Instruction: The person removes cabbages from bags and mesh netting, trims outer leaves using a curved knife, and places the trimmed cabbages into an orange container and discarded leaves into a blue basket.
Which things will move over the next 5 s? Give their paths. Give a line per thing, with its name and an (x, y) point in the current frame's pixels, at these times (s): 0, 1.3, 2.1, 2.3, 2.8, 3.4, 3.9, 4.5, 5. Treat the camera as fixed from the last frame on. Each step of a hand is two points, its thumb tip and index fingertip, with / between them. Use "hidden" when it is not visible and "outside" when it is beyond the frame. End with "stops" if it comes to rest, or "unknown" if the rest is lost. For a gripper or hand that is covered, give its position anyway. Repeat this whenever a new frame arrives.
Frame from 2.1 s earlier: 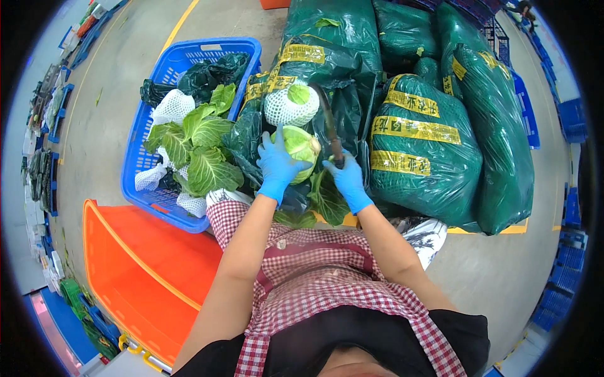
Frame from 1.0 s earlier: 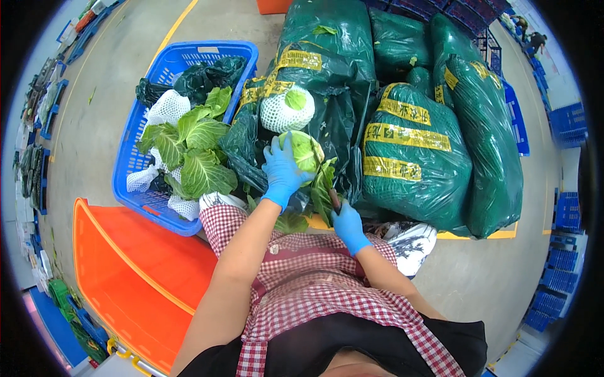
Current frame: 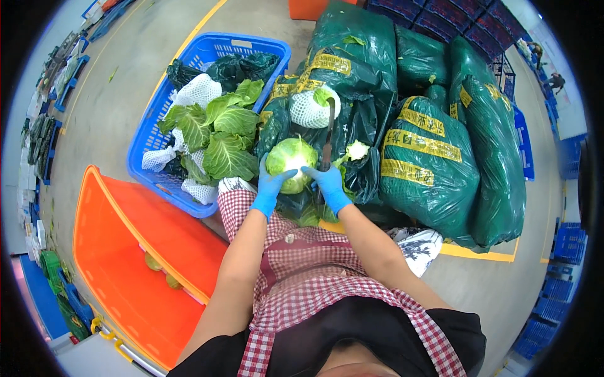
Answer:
curved knife: (328, 141) (206, 77) (140, 125) (131, 164) (122, 137) (134, 96) (107, 168) (130, 108) (157, 100)
green cabbage: (292, 165) (185, 171) (170, 187) (167, 188) (166, 189) (166, 198) (161, 196) (177, 201) (148, 203)
loose cabbage leaf: hidden hidden hidden hidden (177, 193) (152, 149) (125, 149) hidden hidden
left hand: (295, 172)/(270, 154) (159, 175)/(169, 152) (158, 200)/(162, 173) (157, 200)/(163, 173) (160, 203)/(167, 177) (163, 207)/(171, 182) (158, 207)/(165, 183) (174, 205)/(184, 181) (150, 214)/(154, 187)
right hand: (305, 168)/(314, 167) (201, 145)/(209, 137) (185, 177)/(192, 160) (176, 186)/(181, 171) (145, 181)/(162, 158) (140, 127)/(158, 115) (141, 177)/(146, 163) (150, 134)/(157, 128) (151, 125)/(162, 121)

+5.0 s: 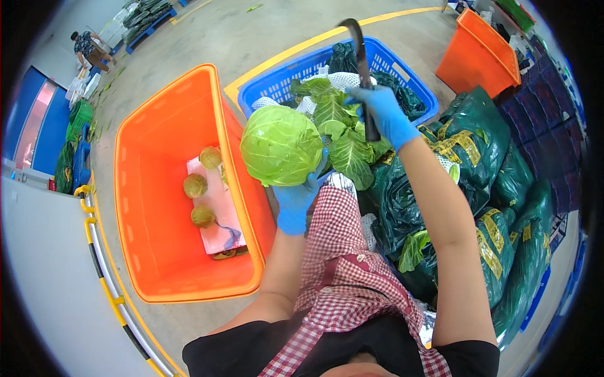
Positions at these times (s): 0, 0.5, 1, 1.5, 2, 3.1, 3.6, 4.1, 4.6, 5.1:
curved knife: (364, 75) (337, 96) (420, 160) (465, 224) (474, 169) (458, 181) (455, 177) (453, 201) (453, 220) (458, 225)
green cabbage: (281, 146) (270, 156) (203, 197) hidden hidden hidden hidden hidden hidden hidden
green cabbage: (447, 170) (447, 170) (447, 170) (447, 170) (439, 171) (436, 192) (433, 201) (434, 194) (431, 195) (412, 181)
white foam mesh net: (444, 165) (444, 165) (444, 165) (444, 165) (438, 176) (439, 187) (434, 202) (435, 187) (431, 215) (420, 208)
left hand: (274, 157)/(301, 138) (241, 173)/(269, 148) (179, 208)/(196, 191) (258, 120)/(259, 107) (443, 170)/(435, 145) (437, 183)/(439, 177) (437, 201)/(437, 202) (428, 212)/(436, 190) (417, 209)/(429, 181) (403, 199)/(402, 173)
right hand: (346, 89)/(350, 93) (320, 133)/(318, 130) (410, 182)/(410, 179) (449, 234)/(447, 234) (454, 176)/(454, 181) (438, 201)/(447, 199) (434, 209)/(444, 199) (440, 206)/(435, 204) (434, 226)/(432, 226) (434, 232)/(434, 233)

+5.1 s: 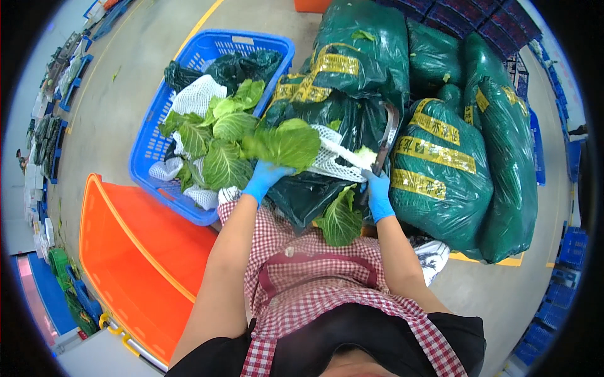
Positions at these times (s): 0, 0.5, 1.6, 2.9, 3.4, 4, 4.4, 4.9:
curved knife: (387, 146) (412, 102) (331, 143) (331, 131) (311, 136) (239, 8) (195, 131) (210, 104)
green cabbage: (291, 146) (290, 149) (309, 132) (296, 144) (286, 149) (195, 158) (176, 171) (182, 160)
white foam mesh net: (335, 156) (353, 132) (330, 128) stops
bunch of outer cabbage leaves: hidden hidden hidden (280, 126) (261, 125) (262, 67) (233, 75) (205, 86)
left hand: (296, 169)/(283, 141) (261, 148)/(286, 146) (322, 150)/(298, 115) (309, 166)/(276, 144) (271, 145)/(267, 142) (200, 169)/(208, 149) (160, 179)/(167, 159) (155, 176)/(177, 148)
right hand: (364, 171)/(365, 172) (380, 140)/(384, 138) (338, 172)/(348, 171) (316, 153)/(322, 153) (308, 182)/(310, 168) (232, 62)/(239, 52) (195, 134)/(203, 153) (212, 168)/(212, 141)

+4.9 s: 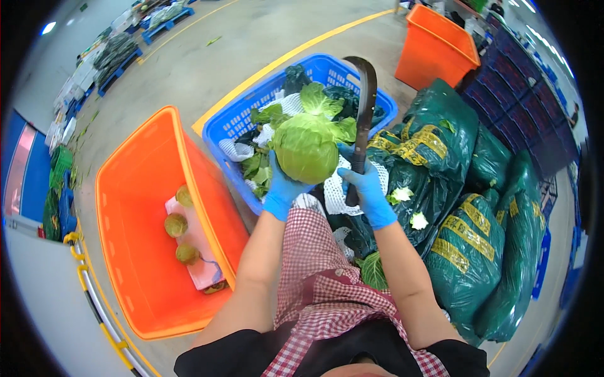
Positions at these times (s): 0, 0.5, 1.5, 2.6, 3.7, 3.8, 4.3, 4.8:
curved knife: (364, 123) (409, 189) (433, 195) (486, 159) (423, 161) (429, 161) (422, 180) (429, 210)
green cabbage: (306, 148) (174, 203) hidden hidden hidden hidden hidden hidden
leafy green cabbage: hidden hidden hidden (426, 174) (392, 192) (392, 192) (388, 215) (397, 212)
white foam mesh net: hidden hidden hidden (432, 169) (404, 173) (405, 172) (404, 194) (409, 214)
green plastic bag with yellow tape: (401, 184) (401, 184) (401, 184) (417, 183) (397, 191) stops
left hand: (271, 146)/(304, 136) (146, 220)/(162, 197) (404, 196)/(406, 193) (406, 172)/(411, 168) (397, 178)/(395, 167) (396, 175)/(394, 167) (401, 187)/(402, 192) (398, 226)/(411, 193)
right hand: (340, 169)/(344, 149) (393, 221)/(392, 211) (430, 210)/(435, 209) (468, 161)/(470, 163) (408, 186)/(413, 182) (411, 181)/(415, 180) (411, 208)/(413, 206) (413, 224)/(414, 227)

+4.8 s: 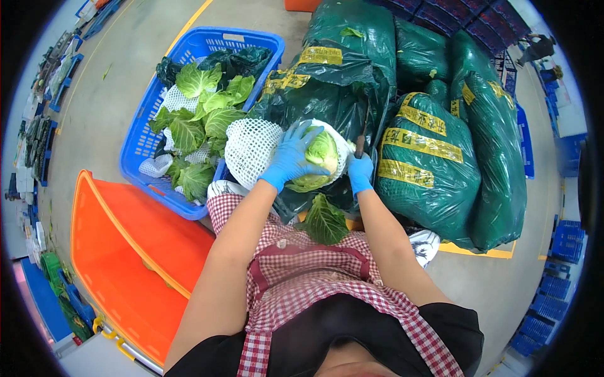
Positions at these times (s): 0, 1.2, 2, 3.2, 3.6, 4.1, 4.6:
curved knife: (362, 132) (353, 159) (367, 173) (217, 26) (179, 113) (149, 112) (174, 61)
leafy green cabbage: (313, 156) (324, 146) (318, 155) (189, 165) (166, 170) (168, 180) (168, 195)
white foam mesh net: (335, 149) (330, 122) (330, 122) (165, 81) (126, 129) stops
large cabbage leaf: hidden hidden hidden hidden hidden (149, 163) (159, 124)
left hand: (323, 170)/(320, 129) (336, 154)/(319, 117) (317, 178)/(298, 134) (176, 179)/(185, 149) (145, 178)/(155, 149) (159, 185)/(161, 158) (170, 190)/(169, 170)
right hand: (349, 155)/(354, 157) (352, 185)/(361, 179) (358, 210)/(364, 203) (207, 60)/(220, 55) (185, 147)/(187, 139) (178, 163)/(183, 132) (176, 93)/(181, 91)

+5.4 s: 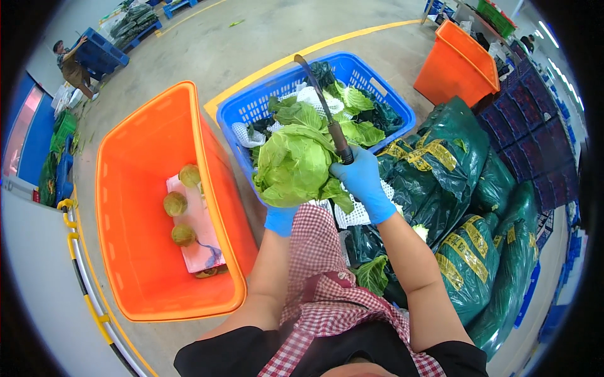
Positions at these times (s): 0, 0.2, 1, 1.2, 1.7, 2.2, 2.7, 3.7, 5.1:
curved knife: (326, 111) (337, 117) (323, 119) (329, 99) (308, 108) (342, 117) (317, 117) (323, 104) (355, 65)
leafy green cabbage: (293, 167) (295, 167) (283, 168) (281, 168) (273, 155) (270, 168) (268, 161) (255, 154) (300, 185)
torn cabbage leaf: hidden hidden hidden hidden hidden hidden (317, 183) (321, 158) (343, 98)
left hand: (319, 170)/(300, 142) (306, 173)/(299, 149) (313, 176)/(294, 152) (285, 175)/(283, 157) (306, 171)/(290, 145) (287, 175)/(283, 157) (299, 173)/(286, 150) (291, 160)/(280, 143) (280, 179)/(290, 163)
right hand: (333, 165)/(338, 159) (336, 165)/(338, 162) (315, 145)/(325, 141) (325, 141)/(333, 143) (307, 141)/(313, 146) (330, 143)/(333, 147) (309, 148)/(311, 152) (322, 152)/(323, 146) (346, 97)/(357, 103)

